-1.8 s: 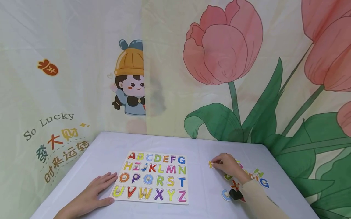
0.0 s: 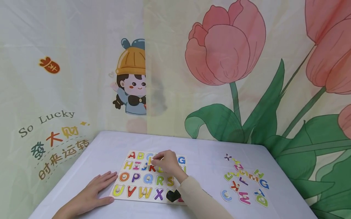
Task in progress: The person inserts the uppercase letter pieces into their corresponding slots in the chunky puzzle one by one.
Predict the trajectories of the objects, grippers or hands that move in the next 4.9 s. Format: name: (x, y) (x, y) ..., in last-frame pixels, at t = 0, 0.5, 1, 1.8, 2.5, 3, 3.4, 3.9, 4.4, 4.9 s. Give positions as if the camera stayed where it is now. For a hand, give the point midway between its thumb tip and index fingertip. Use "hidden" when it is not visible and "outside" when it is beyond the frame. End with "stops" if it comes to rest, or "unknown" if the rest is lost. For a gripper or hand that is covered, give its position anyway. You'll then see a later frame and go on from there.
yellow letter H piece: (152, 161) (134, 164) (128, 165) stops
right hand: (150, 162) (134, 164) (128, 165) (125, 165) (129, 163) (177, 155) (214, 152) (228, 157) (227, 158) (223, 158)

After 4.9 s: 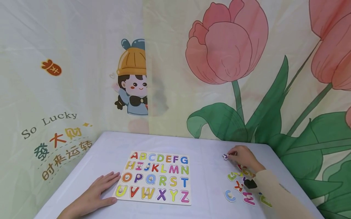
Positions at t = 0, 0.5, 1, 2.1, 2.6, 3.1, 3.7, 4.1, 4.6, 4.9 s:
purple letter X piece: (226, 156) (224, 158) (224, 157) (225, 159) (211, 160) (182, 181) (162, 194) stops
right hand: (227, 157) (225, 160) (224, 159) (224, 160) (211, 161) (180, 182) (161, 195) (159, 196) (172, 193) (206, 187)

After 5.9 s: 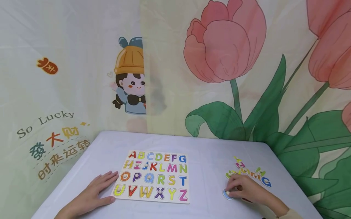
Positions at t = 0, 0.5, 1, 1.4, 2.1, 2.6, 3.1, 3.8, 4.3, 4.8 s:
light blue letter C piece: (228, 193) (212, 186) (172, 167) (155, 157) (150, 156) stops
green letter R piece: (230, 174) (230, 174) (230, 174) (230, 174) (230, 174) (230, 174) (230, 174) (229, 175) (229, 175) (215, 175)
right hand: (226, 195) (210, 187) (170, 166) (155, 156) (147, 156) (148, 156) (179, 164) (229, 178) (226, 177) (213, 174)

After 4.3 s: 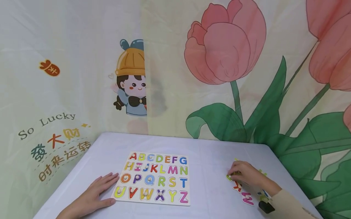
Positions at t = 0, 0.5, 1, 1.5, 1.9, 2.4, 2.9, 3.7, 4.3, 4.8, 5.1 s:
green letter R piece: (230, 177) (216, 176) (214, 176) (214, 176) (214, 176) (214, 176) (204, 174) (166, 180) (161, 181) stops
right hand: (227, 179) (213, 176) (212, 177) (213, 175) (213, 176) (212, 176) (203, 173) (164, 179) (159, 181) (165, 181) (196, 178)

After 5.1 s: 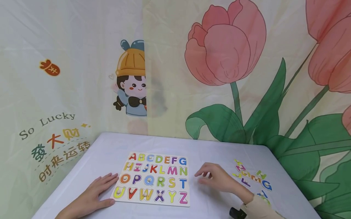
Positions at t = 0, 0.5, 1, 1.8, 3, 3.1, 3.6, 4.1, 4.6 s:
red letter K piece: (237, 188) (237, 188) (237, 186) (212, 177) (213, 178) (212, 178) (210, 180) (187, 171) (158, 169)
right hand: (196, 179) (235, 187) (236, 190) (213, 180) (211, 181) (211, 181) (209, 181) (185, 172) (157, 169)

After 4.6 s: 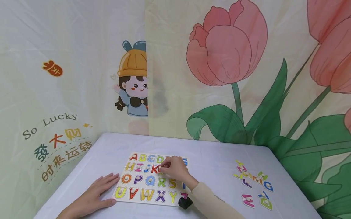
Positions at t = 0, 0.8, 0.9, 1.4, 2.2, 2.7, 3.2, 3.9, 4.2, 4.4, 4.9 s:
pink letter M piece: (248, 201) (248, 201) (248, 201) (248, 201) (248, 201) (248, 200) (248, 200) (215, 192) (191, 179) (181, 174) (172, 170)
right hand: (158, 169) (150, 169) (150, 169) (154, 168) (234, 186) (247, 201) (247, 201) (214, 191) (190, 179) (180, 174) (171, 171)

